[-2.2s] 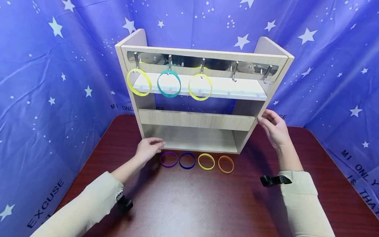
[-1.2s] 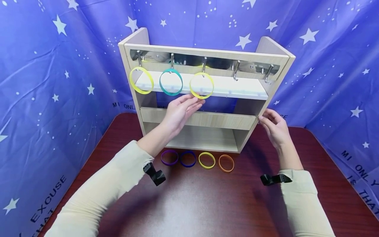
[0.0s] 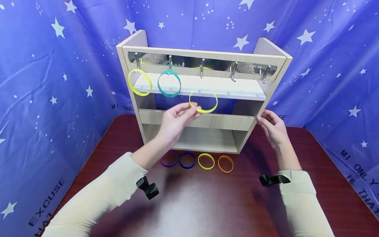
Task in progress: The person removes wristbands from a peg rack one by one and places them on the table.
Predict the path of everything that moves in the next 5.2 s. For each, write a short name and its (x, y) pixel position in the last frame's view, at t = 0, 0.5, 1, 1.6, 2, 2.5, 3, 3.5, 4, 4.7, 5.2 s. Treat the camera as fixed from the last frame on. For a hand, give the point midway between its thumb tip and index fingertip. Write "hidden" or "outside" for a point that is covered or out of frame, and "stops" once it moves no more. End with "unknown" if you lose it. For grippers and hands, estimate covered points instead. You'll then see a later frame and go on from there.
yellow wristband: (203, 101) (191, 129) (178, 146) (159, 151) (151, 154) stops
left hand: (199, 107) (186, 133) (173, 144) (154, 149) (146, 153) (145, 158) (146, 155) (144, 152) (151, 131) (162, 98) (165, 95)

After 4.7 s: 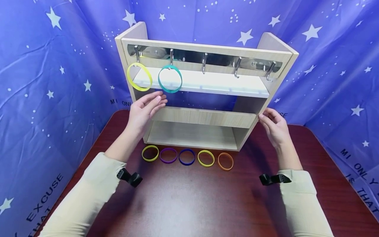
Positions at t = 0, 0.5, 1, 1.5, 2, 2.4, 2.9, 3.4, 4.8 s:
teal wristband: (170, 79) (170, 79) (173, 78) (178, 80) (182, 102) (176, 124) (172, 146) (168, 164) (164, 174)
left hand: (163, 94) (166, 91) (168, 86) (172, 88) (174, 107) (169, 126) (165, 146) (164, 162) (161, 171)

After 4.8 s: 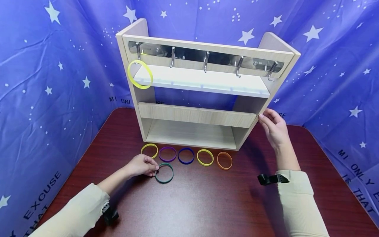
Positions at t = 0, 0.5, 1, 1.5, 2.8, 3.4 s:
left hand: (161, 170) (158, 166) (152, 144) (141, 108) (135, 81) (136, 79)

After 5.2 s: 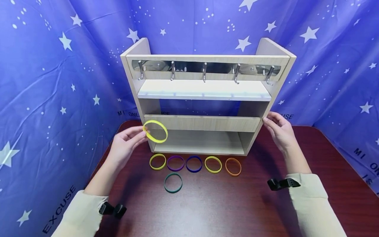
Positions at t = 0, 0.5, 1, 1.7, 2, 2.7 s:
yellow wristband: (156, 131) (156, 156) (158, 177) (152, 182) stops
left hand: (147, 131) (150, 154) (154, 172) (149, 180) (149, 178) (125, 121)
right hand: (270, 117) (269, 117) (271, 118) (270, 118) (270, 117) (283, 110)

